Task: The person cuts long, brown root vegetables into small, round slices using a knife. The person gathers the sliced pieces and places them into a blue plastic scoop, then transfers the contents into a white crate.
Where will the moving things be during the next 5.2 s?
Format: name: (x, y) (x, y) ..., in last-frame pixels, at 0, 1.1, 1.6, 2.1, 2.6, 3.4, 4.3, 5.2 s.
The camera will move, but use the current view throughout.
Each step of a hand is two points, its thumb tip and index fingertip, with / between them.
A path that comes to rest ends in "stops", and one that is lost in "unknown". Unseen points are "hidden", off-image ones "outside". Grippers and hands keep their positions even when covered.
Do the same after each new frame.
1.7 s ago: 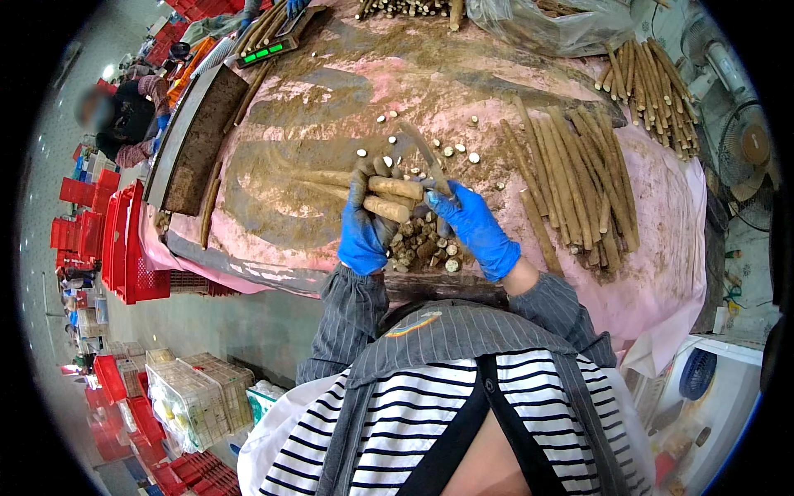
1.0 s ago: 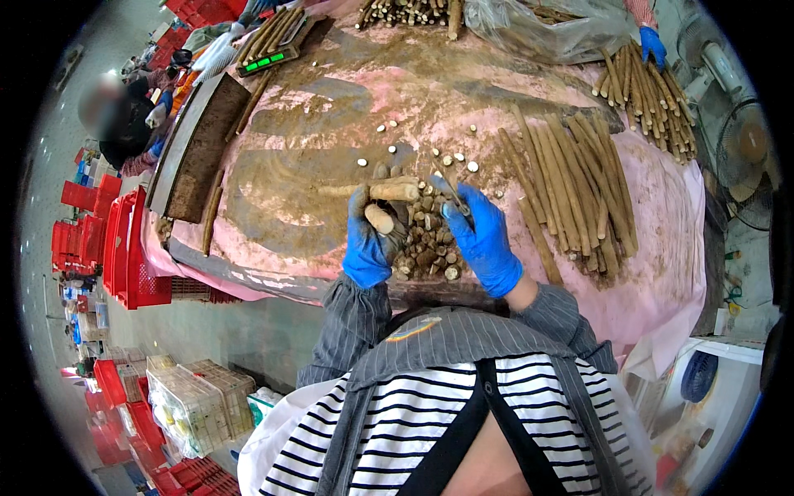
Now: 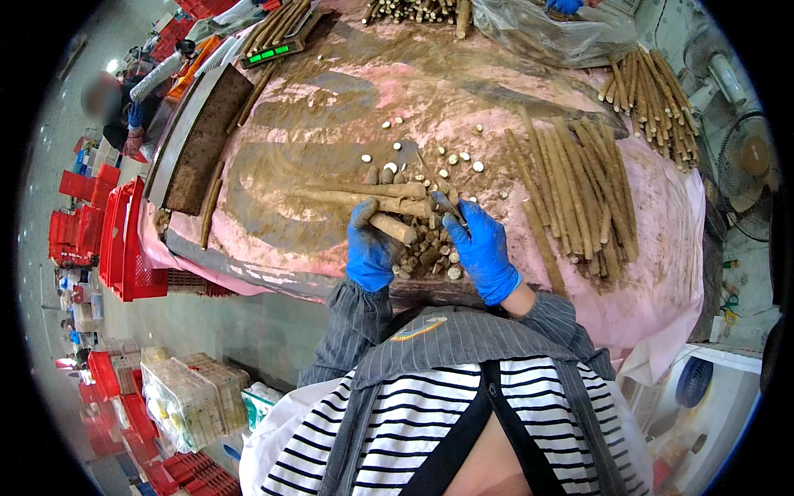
knife: (442, 198) (450, 196) (509, 212) (561, 257) (550, 243) (529, 202) (499, 202) (471, 170)
bunch of long brown roots: (370, 202) (335, 172) (286, 89) (274, 90) stops
pair of long brown roots: (536, 229) (536, 229) (536, 229) (543, 242) (528, 227) (459, 183) (427, 173) (429, 186)
left hand: (372, 200)/(377, 169) (364, 183)/(374, 172) (288, 117)/(281, 113) (274, 119)/(262, 106) (407, 144)/(417, 124) (469, 161)/(476, 155) (420, 152)/(439, 138) (435, 167)/(454, 155)
right hand: (446, 221)/(452, 202) (462, 246)/(458, 203) (511, 229)/(506, 208) (560, 268)/(571, 251) (539, 259)/(558, 240) (521, 206)/(521, 202) (494, 218)/(496, 192) (492, 193)/(488, 164)

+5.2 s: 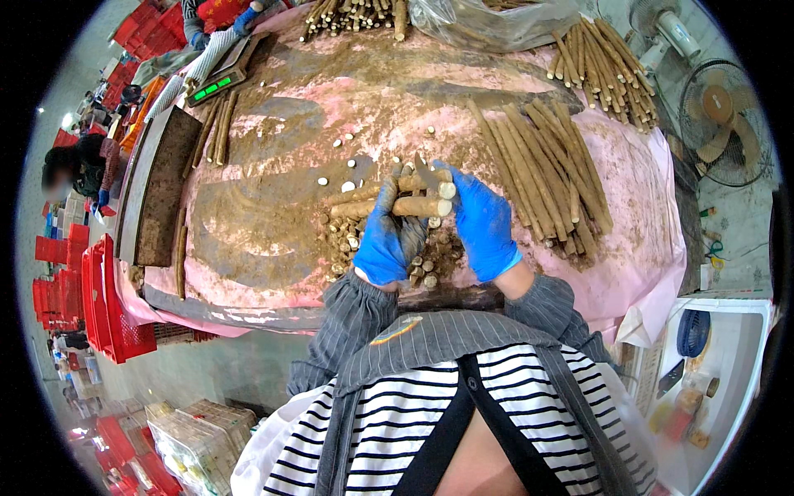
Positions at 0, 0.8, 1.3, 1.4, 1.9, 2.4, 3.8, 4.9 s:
knife: (428, 177) (446, 198) (437, 228) (449, 225) (447, 268) (379, 206) (543, 195) (534, 177)
pair of long brown roots: (390, 198) (391, 205) (372, 195) (355, 189) (326, 198) (345, 218) (238, 128) (238, 128)
bunch of three long brown roots: (521, 174) (521, 174) (521, 174) (521, 174) (521, 174) (521, 174) (521, 174) (508, 189)
left hand: (391, 180)/(408, 164) (400, 190)/(412, 174) (385, 190)/(376, 165) (369, 186)/(366, 161) (343, 218)/(344, 200) (361, 237)/(360, 209) (281, 114)/(272, 98) (511, 178)/(510, 189)
right hand: (453, 196)/(445, 168) (448, 206)/(441, 193) (419, 249)/(420, 220) (432, 244)/(428, 224) (449, 262)/(438, 262) (422, 225)/(399, 188) (540, 206)/(551, 187) (536, 198)/(533, 197)

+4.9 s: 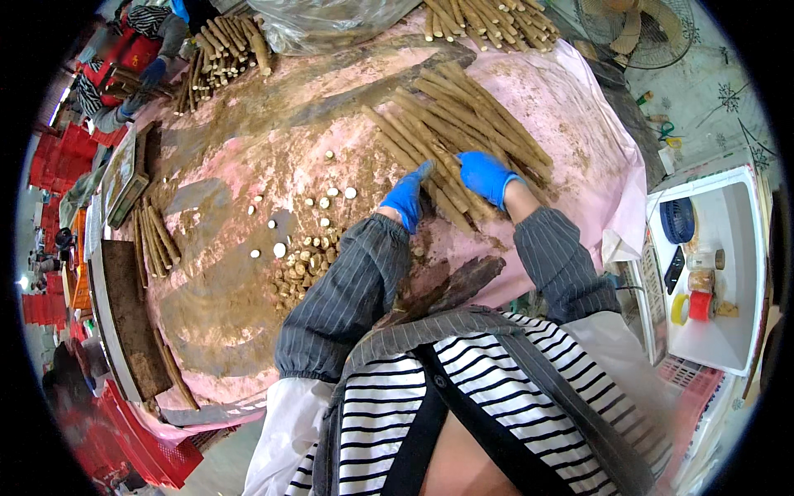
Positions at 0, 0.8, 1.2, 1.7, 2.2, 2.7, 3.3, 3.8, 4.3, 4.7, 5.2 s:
knife: (449, 150) (454, 160) (446, 132) (448, 151) (448, 170) (460, 159) (441, 162) (432, 144) (372, 165) (353, 174) (337, 204)
bunch of three long brown roots: (428, 174) (403, 189) (395, 182) (411, 184) (419, 219) (417, 206) (405, 193) (383, 181) (317, 243) (312, 263) (297, 273)
pair of thin brown roots: hidden hidden hidden hidden hidden hidden hidden hidden (322, 185) (330, 218) (317, 232)
left hand: (425, 163)/(431, 172) (418, 187)/(427, 192) (419, 223)/(414, 202) (426, 246)/(417, 199) (423, 270)/(422, 231) (417, 255)/(402, 209) (402, 215)/(375, 162) (412, 231)/(361, 160) (345, 289)/(320, 226) (340, 305)/(320, 252) (327, 315)/(303, 261)
right hand: (459, 170)/(457, 168) (436, 179)/(429, 171) (418, 165)/(419, 146) (411, 192)/(414, 147) (430, 231)/(413, 188) (432, 215)/(425, 173) (409, 218)/(402, 176) (383, 213)/(386, 173) (341, 247)/(336, 209) (330, 250)/(325, 214) (341, 240)/(335, 222)

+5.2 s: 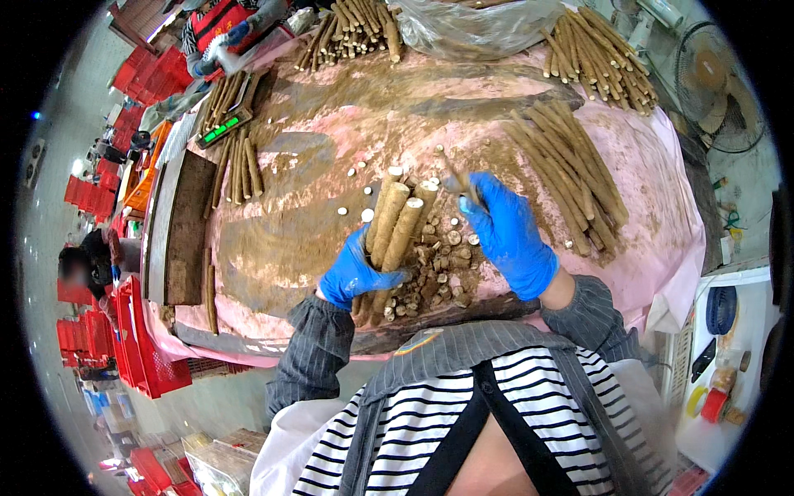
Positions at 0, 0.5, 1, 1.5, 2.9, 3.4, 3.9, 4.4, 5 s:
knife: (459, 179) (420, 228) (417, 231) (420, 234) (391, 252) (454, 226) (665, 394) (634, 381) (453, 213)
bunch of three long brown roots: (391, 232) (385, 259) (388, 261) (378, 258) (289, 303) (310, 270) (388, 165) (430, 181) (379, 220)
pair of thin brown roots: (423, 202) (418, 228) (404, 231) hidden (385, 274) (424, 243) (646, 366) hidden hidden
left hand: (405, 278)/(399, 224) (394, 299)/(392, 252) (393, 299)/(384, 257) (380, 290)/(366, 255) (243, 293)/(252, 280) (271, 265)/(281, 251) (373, 132)/(394, 137) (406, 148)/(423, 145) (354, 194)/(370, 183)
right hand: (452, 210)/(452, 193) (438, 246)/(440, 240) (435, 249)/(436, 249) (435, 257)/(438, 254) (412, 266)/(401, 247) (447, 249)/(448, 230) (642, 390)/(644, 387) (616, 384)/(618, 379) (424, 231)/(424, 200)

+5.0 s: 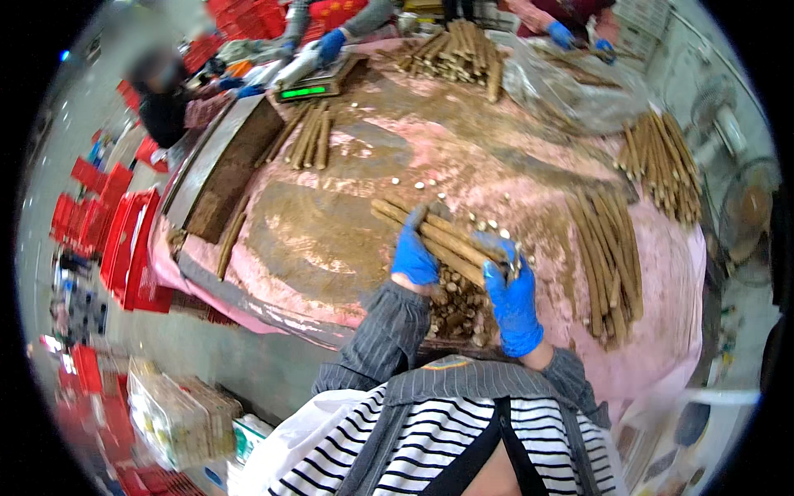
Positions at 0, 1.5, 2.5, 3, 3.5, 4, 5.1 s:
knife: (511, 258) (450, 251) (501, 277) hidden hidden hidden hidden
bunch of three long brown roots: (440, 239) (393, 239) (361, 140) (324, 124) (324, 127) (328, 135) (328, 135)
left hand: (425, 207)/(440, 202) (401, 223)/(410, 217) (377, 173)/(367, 168) (327, 163)/(319, 134) (327, 166)/(309, 142) (359, 231)/(334, 206) (362, 235)/(335, 210)
right hand: (482, 264)/(489, 237) (452, 286)/(459, 281) (492, 297)/(489, 286) (550, 278)/(558, 270) (605, 267)/(629, 255) (608, 278)/(629, 265) (605, 273)/(627, 256)

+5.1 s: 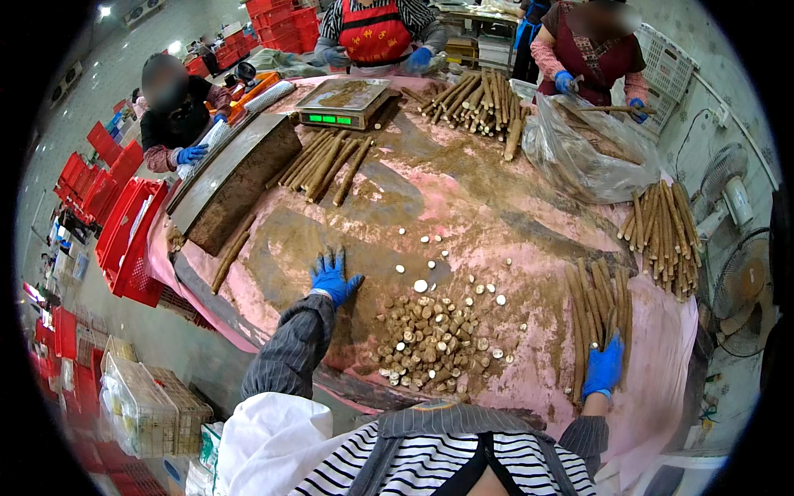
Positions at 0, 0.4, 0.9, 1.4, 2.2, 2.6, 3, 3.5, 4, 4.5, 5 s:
right hand: (595, 346)/(619, 331) (594, 345)/(618, 330) (594, 345)/(618, 330) (594, 344)/(618, 332) (596, 344)/(619, 329) (596, 344)/(619, 329) (597, 343)/(619, 330) (597, 342)/(619, 331) (597, 343)/(618, 332) (606, 364)/(623, 354) (610, 369)/(631, 361)

